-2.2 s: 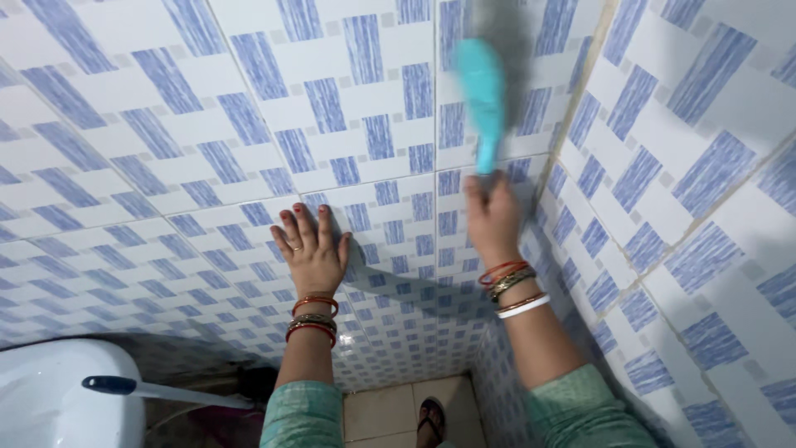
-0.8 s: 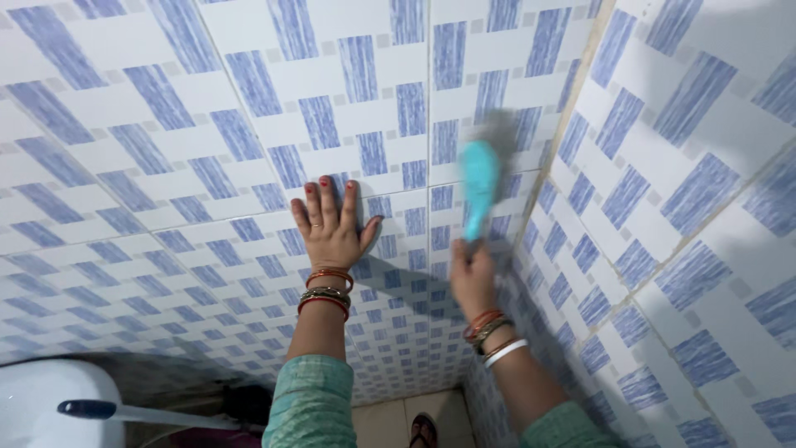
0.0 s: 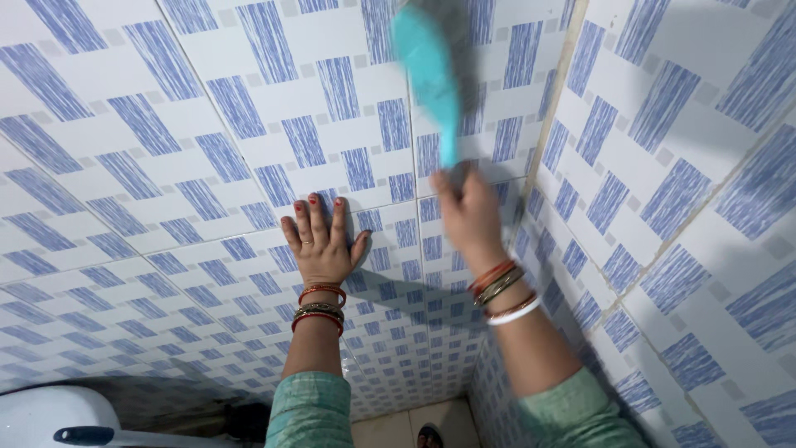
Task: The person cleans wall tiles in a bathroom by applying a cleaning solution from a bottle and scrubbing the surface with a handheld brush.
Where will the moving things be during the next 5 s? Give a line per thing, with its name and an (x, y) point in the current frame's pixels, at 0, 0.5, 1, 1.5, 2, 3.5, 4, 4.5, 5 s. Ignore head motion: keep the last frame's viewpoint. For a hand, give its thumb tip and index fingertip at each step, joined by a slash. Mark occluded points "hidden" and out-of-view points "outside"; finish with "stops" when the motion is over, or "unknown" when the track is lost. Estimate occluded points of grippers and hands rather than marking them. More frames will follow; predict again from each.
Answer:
turquoise scrub brush with gray bristles: (438, 93) (400, 128) (420, 127) (413, 142) (475, 125) (403, 250) (412, 248) (476, 218) (502, 187)
right hand: (436, 174)/(443, 191) (406, 206)/(419, 213) (421, 201)/(430, 209) (411, 208)/(422, 217) (448, 195)/(449, 211) (416, 296)/(429, 286) (424, 290)/(435, 290) (455, 262)/(459, 261) (469, 234)/(467, 243)

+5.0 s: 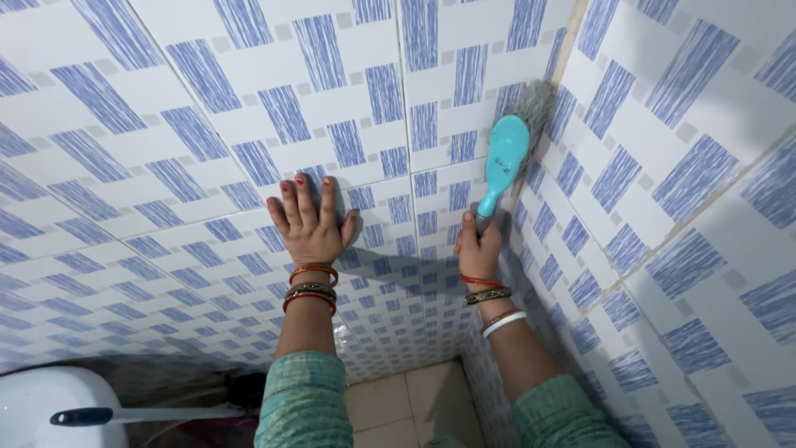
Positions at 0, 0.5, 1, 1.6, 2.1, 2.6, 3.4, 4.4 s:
turquoise scrub brush with gray bristles: (504, 165) (494, 232) (492, 259) (477, 258) (452, 247) (490, 188) (435, 259) (447, 206)
left hand: (354, 208)/(328, 178) (361, 289)/(345, 253) (336, 364)/(310, 332) (338, 357)/(308, 326) stops
right hand: (467, 215)/(464, 224) (465, 273)/(463, 282) (471, 299)/(472, 317) (461, 296)/(463, 312) (449, 292)/(455, 300) (460, 242)/(462, 259) (437, 302)/(443, 310) (437, 257)/(442, 267)

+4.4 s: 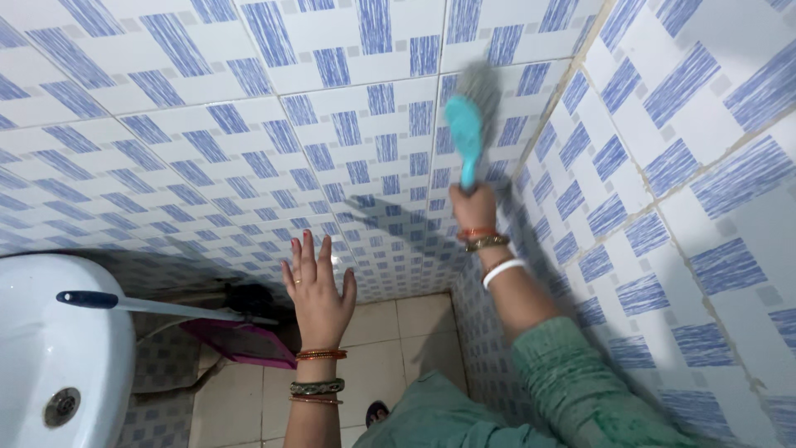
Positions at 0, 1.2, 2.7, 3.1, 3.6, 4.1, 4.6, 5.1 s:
turquoise scrub brush with gray bristles: (470, 133) (466, 154) (498, 124) (504, 144) (482, 197) (492, 189) (517, 121) (457, 186)
left hand: (347, 270)/(326, 237) (345, 268)/(324, 236) (353, 267)/(346, 239) (353, 267)/(345, 237) (353, 264)/(347, 236) (354, 263)/(348, 235) (353, 266)/(349, 239) (349, 269)/(343, 243)
right hand: (453, 186)/(456, 197) (453, 206)/(457, 216) (464, 184)/(464, 195) (459, 197)/(459, 205) (453, 240)/(452, 253) (459, 234)/(458, 244) (456, 175)/(455, 188) (395, 201)/(398, 219)

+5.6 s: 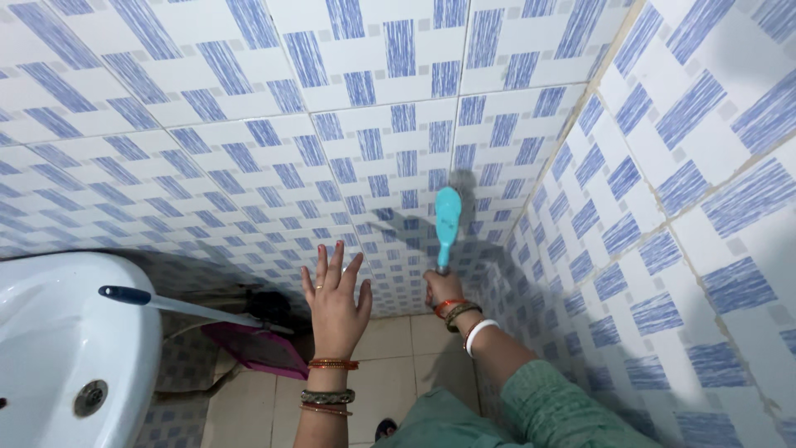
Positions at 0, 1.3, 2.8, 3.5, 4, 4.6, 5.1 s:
turquoise scrub brush with gray bristles: (449, 224) (412, 221) (400, 210) (358, 218) (276, 253) (48, 270) outside
left hand: (365, 281)/(360, 255) (348, 278)/(341, 253) (322, 282)/(312, 259) (216, 332)/(201, 311) (87, 375)/(73, 351) outside outside
right hand: (427, 270)/(431, 278) (451, 241)/(461, 238) (441, 230)/(453, 222) (390, 235)/(400, 227) (307, 280)/(323, 275) (59, 358)/(78, 361) (18, 413)/(43, 397)

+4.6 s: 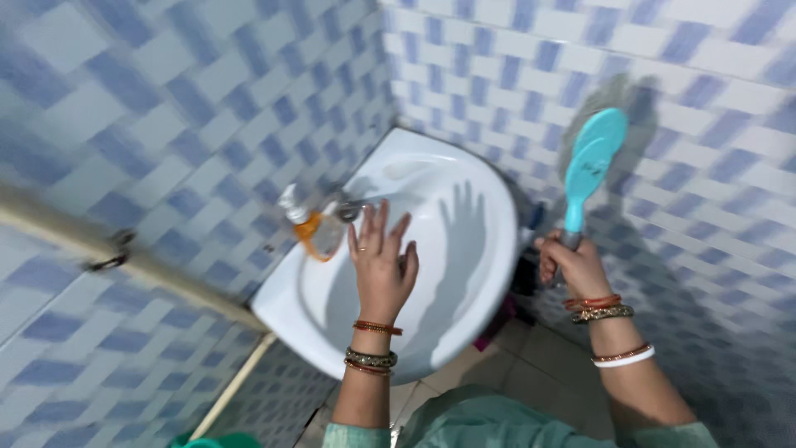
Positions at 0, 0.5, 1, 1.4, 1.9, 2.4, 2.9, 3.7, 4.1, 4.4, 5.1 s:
turquoise scrub brush with gray bristles: (587, 172) (495, 196) (495, 215) (497, 224) (504, 230) (500, 235) (503, 244) (499, 246) (495, 247) (489, 239) (473, 246)
orange liquid soap pump bottle: (311, 230) (345, 200) (335, 215) (394, 256) (395, 267) (412, 274) (442, 267) (450, 269) (447, 270) (408, 262) (328, 203)
left hand: (410, 244)/(404, 216) (362, 213)/(300, 184) (358, 227)/(309, 200) (364, 243)/(347, 232) (360, 253)/(335, 254) (412, 256)/(347, 224) (463, 274)/(447, 216) (460, 276)/(468, 229) (455, 280)/(462, 224) (416, 267)/(404, 238) (344, 199)/(322, 181)
right hand: (539, 241)/(548, 253) (502, 263)/(512, 261) (522, 275)/(518, 272) (530, 284)/(518, 276) (535, 286)/(522, 280) (540, 286)/(523, 284) (548, 286)/(526, 291) (544, 287)/(523, 293) (540, 287)/(520, 293) (533, 282)/(512, 287) (510, 293)/(488, 296)

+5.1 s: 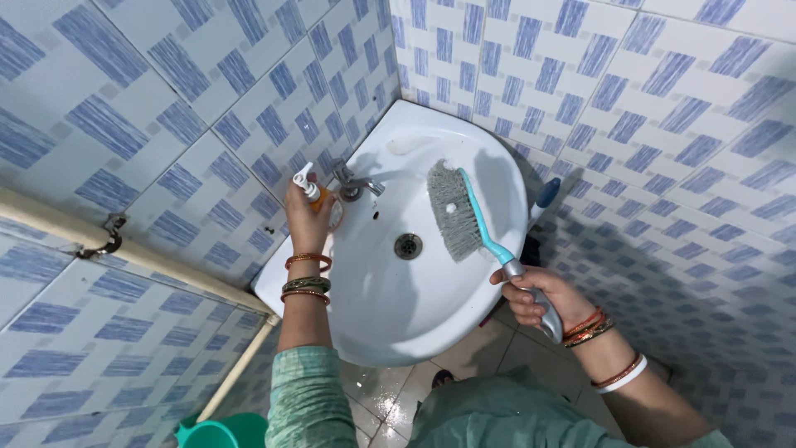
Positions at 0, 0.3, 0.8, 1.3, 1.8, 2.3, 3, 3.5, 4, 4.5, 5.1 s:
turquoise scrub brush with gray bristles: (476, 233) (475, 238) (503, 236) outside outside outside outside outside outside outside outside
orange liquid soap pump bottle: (318, 200) (319, 200) (335, 200) (335, 200) (335, 200) (335, 200) hidden hidden hidden hidden hidden
left hand: (335, 195)/(310, 178) (331, 195)/(293, 172) (314, 191)/(263, 181) (512, 200)/(495, 172) (659, 243)/(649, 215) (719, 234)/(714, 195) (722, 189)/(749, 144) (734, 207)/(743, 149) (718, 213)/(777, 131) (739, 220)/(776, 131) (729, 220)/(776, 131)
right hand: (519, 277)/(497, 283) (518, 284)/(496, 289) (550, 282)/(523, 292) outside outside outside outside outside outside outside outside

